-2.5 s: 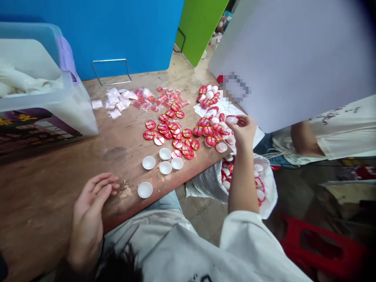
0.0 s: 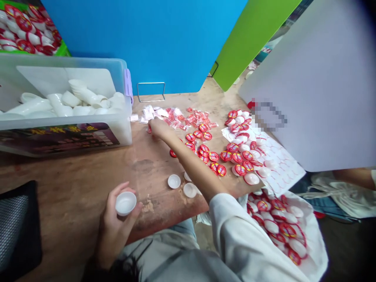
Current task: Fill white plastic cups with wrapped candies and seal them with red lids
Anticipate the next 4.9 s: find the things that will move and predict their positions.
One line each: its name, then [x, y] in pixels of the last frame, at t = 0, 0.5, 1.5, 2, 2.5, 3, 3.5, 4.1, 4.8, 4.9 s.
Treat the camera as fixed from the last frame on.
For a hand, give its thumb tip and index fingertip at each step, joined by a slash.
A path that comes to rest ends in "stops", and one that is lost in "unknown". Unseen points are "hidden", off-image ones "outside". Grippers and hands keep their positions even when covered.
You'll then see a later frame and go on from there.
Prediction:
white plastic cup: [125, 203] [152, 207] [155, 215] [163, 221] [165, 222] [168, 225] [175, 229] [184, 236] [268, 146] [268, 144]
red printed lid: hidden hidden [215, 176] [198, 193] [170, 223] [172, 223] [178, 222] [183, 227] [270, 143] [269, 141]
bunch of wrapped candies: [149, 129] [155, 206] [156, 215] [164, 221] hidden hidden hidden hidden hidden hidden
left hand: [138, 202]/[127, 186] [158, 208]/[155, 195] [162, 209]/[163, 201] [174, 214]/[168, 201] [169, 220]/[171, 200] [181, 242]/[181, 206] [186, 234]/[170, 199] [187, 230]/[176, 202] [170, 205]/[169, 199] [172, 203]/[171, 197]
right hand: [151, 132]/[150, 129] [166, 208]/[159, 209] [213, 180]/[217, 170] [200, 201]/[198, 182] [175, 236]/[166, 221] [173, 239]/[171, 215] [174, 241]/[173, 224] [181, 249]/[179, 232] [264, 145]/[265, 142] [264, 143]/[264, 140]

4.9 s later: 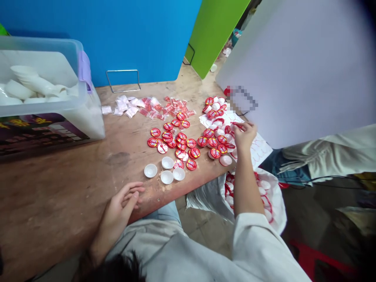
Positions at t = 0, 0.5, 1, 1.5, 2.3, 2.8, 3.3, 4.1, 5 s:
white plastic cup: [150, 170] [150, 170] [110, 185] [107, 191] [119, 194] [119, 198] [121, 201] [138, 198] [144, 197]
red printed lid: [191, 164] [191, 164] [191, 164] [191, 164] [191, 164] [192, 165] [193, 166] [141, 195] [145, 189]
bunch of wrapped candies: hidden hidden hidden [130, 118] [115, 190] [118, 198] [120, 201] hidden hidden
left hand: [141, 191]/[143, 187] [153, 180]/[155, 164] [107, 188]/[95, 173] [108, 195]/[95, 179] [120, 195]/[121, 180] [121, 193]/[122, 181] [126, 193]/[129, 182] [136, 201]/[138, 182] [138, 193]/[140, 186]
right hand: [234, 126]/[234, 124] [197, 112]/[194, 111] [144, 111]/[143, 111] [133, 116]/[133, 113] [121, 193]/[119, 197] [183, 175]/[173, 172] [190, 170]/[192, 163] [139, 212]/[135, 191] [135, 208]/[140, 192]

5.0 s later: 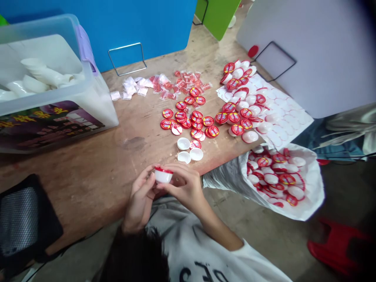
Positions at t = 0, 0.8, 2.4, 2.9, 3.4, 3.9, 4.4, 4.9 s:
white plastic cup: [163, 176] [165, 174] [249, 119] hidden hidden hidden hidden hidden
white plastic cup: [184, 157] [184, 157] [184, 157] [184, 157] [184, 157] [184, 157] [182, 161] [132, 157]
red printed lid: [163, 169] [167, 167] [254, 116] [269, 83] hidden hidden hidden hidden
bunch of wrapped candies: hidden hidden hidden hidden hidden [188, 111] [156, 87] [143, 94]
left hand: [158, 172]/[158, 167] [158, 170]/[164, 169] [159, 174]/[157, 164] [153, 173]/[152, 165] [166, 162]/[166, 158] [179, 167]/[182, 155] [180, 165]/[178, 155] [136, 157]/[129, 154]
right hand: [156, 187]/[159, 171] [162, 180]/[165, 168] [246, 121]/[249, 113] [264, 84]/[262, 83] [195, 103]/[195, 101] [193, 106]/[192, 105] [160, 87]/[159, 86] [147, 93]/[145, 94]

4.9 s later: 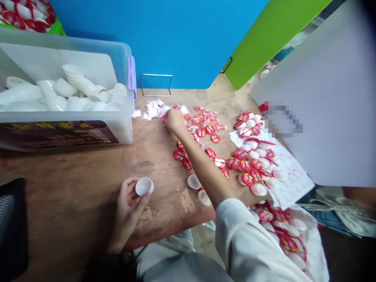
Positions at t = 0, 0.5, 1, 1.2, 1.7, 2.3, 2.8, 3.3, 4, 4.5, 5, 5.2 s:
white plastic cup: [144, 186] [148, 194] [157, 207] [157, 210] [145, 214] [148, 214] [160, 216] [162, 220] [167, 230] [168, 222] [182, 216] [245, 173]
red printed lid: hidden hidden [191, 168] [191, 168] [191, 168] [180, 173] [164, 209] [167, 212] [170, 221] [169, 212] [187, 215] [252, 175]
bunch of wrapped candies: [164, 118] [157, 180] [161, 201] [162, 204] [146, 214] [148, 214] hidden hidden hidden hidden hidden hidden
left hand: [150, 191]/[141, 181] [153, 202]/[146, 183] [162, 210]/[157, 192] [158, 209]/[159, 195] [149, 210]/[151, 204] [154, 212]/[150, 200] [162, 224]/[160, 195] [167, 223]/[163, 204] [169, 222]/[171, 205] [169, 216]/[157, 189] [173, 229]/[182, 210] [161, 220]/[166, 203]
right hand: [169, 119]/[166, 118] [158, 182]/[158, 182] [161, 210]/[158, 210] [165, 216]/[166, 216] [190, 174]/[186, 164] [176, 182]/[175, 168] [163, 229]/[157, 202] [161, 231]/[161, 206] [165, 243]/[162, 217] [166, 233]/[162, 210] [187, 227]/[185, 199] [243, 181]/[250, 167]

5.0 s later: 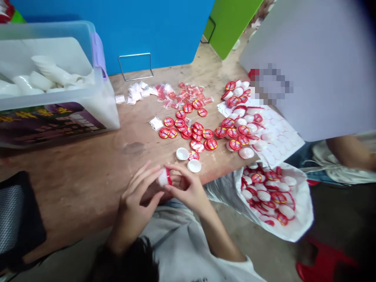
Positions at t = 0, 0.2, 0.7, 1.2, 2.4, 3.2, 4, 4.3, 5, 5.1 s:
white plastic cup: [163, 177] [223, 136] [280, 121] hidden hidden hidden hidden hidden hidden hidden
white plastic cup: [194, 165] [194, 165] [194, 165] [194, 165] [194, 165] [194, 165] [185, 186] [182, 188] stops
red printed lid: [168, 176] [230, 136] [280, 118] hidden hidden hidden hidden hidden hidden hidden
bunch of wrapped candies: hidden hidden hidden hidden [159, 128] [167, 169] [187, 187] [183, 187] stops
left hand: [156, 189]/[161, 172] [145, 183]/[147, 168] [142, 175]/[144, 165] [143, 161]/[146, 157] [159, 128]/[159, 127] [171, 170]/[163, 163] [179, 187]/[188, 182] [178, 189]/[189, 184] [184, 192]/[195, 189] [184, 191]/[190, 189]
right hand: [168, 185]/[167, 165] [222, 143]/[228, 130] [271, 120]/[278, 118] [265, 110]/[271, 103] [162, 129]/[161, 130] [198, 168]/[201, 151] [186, 195]/[195, 176] [185, 197]/[192, 181] [185, 196]/[192, 182] [184, 197]/[193, 184]

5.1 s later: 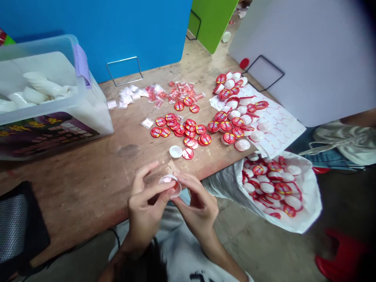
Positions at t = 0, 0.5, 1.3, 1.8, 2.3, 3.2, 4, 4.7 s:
white plastic cup: [170, 186] [163, 181] [157, 184] [161, 190] [166, 183] [165, 184] [263, 110] hidden
red printed lid: [187, 154] [187, 154] [188, 157] [162, 187] [170, 178] [166, 177] [263, 107] hidden
bunch of wrapped candies: [170, 183] [164, 180] [156, 184] hidden hidden hidden hidden hidden
left hand: [170, 188]/[175, 185] [166, 177]/[167, 170] [163, 183]/[162, 171] [172, 207]/[172, 184] [165, 187]/[171, 177] [168, 188]/[166, 178] [162, 163]/[164, 159] [171, 158]/[173, 146]
right hand: [172, 195]/[177, 180] [180, 180]/[177, 173] [186, 160]/[186, 156] [165, 203]/[153, 191] [168, 196]/[165, 176] [164, 195]/[163, 177] [258, 111]/[259, 108] [229, 107]/[225, 100]

